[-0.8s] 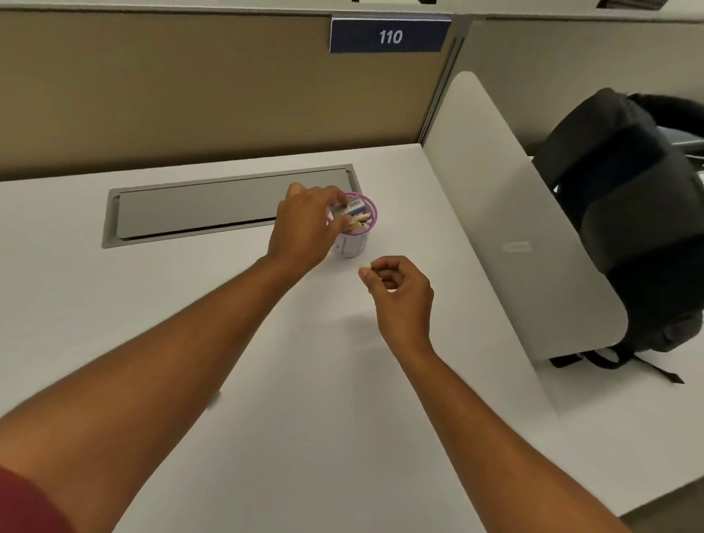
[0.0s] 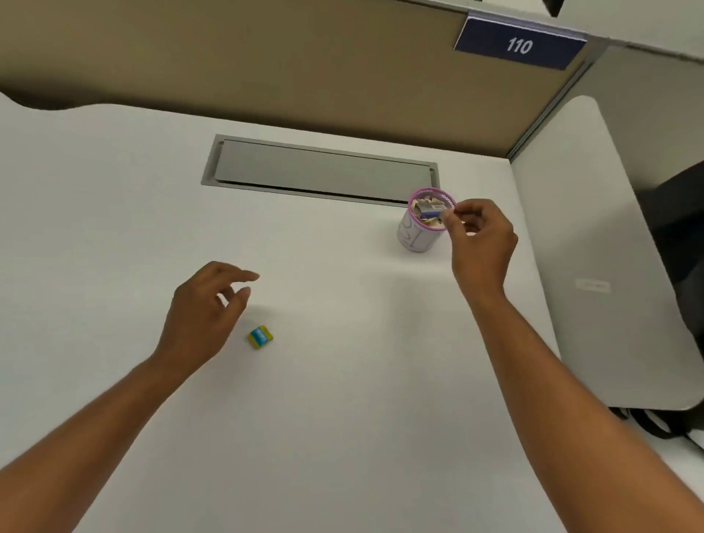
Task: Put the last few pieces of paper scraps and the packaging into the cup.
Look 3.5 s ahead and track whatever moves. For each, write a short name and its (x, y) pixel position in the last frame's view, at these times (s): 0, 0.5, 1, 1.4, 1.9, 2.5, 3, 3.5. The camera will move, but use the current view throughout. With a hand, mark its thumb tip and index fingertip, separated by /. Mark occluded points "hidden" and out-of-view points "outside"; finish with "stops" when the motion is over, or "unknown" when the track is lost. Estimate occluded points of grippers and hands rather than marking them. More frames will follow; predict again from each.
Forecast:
small yellow, green and blue packaging: (260, 336) (260, 336) (260, 336) (260, 336) (289, 318) (438, 199) stops
tiny cream paper scrap: hidden hidden (192, 347) (192, 347) (213, 331) hidden hidden hidden
left hand: (244, 291)/(256, 278) (214, 331)/(226, 321) (169, 332)/(180, 317) (173, 364)/(169, 345) (219, 329)/(225, 327) (355, 282)/(358, 283) (401, 241)/(399, 239) (445, 222)/(439, 216)
right hand: (446, 211)/(456, 211) (433, 188)/(432, 188) (342, 254)/(337, 250) (243, 358)/(267, 326) (284, 323)/(285, 317) (439, 200)/(439, 195) (481, 206)/(469, 203) (432, 296)/(441, 281)

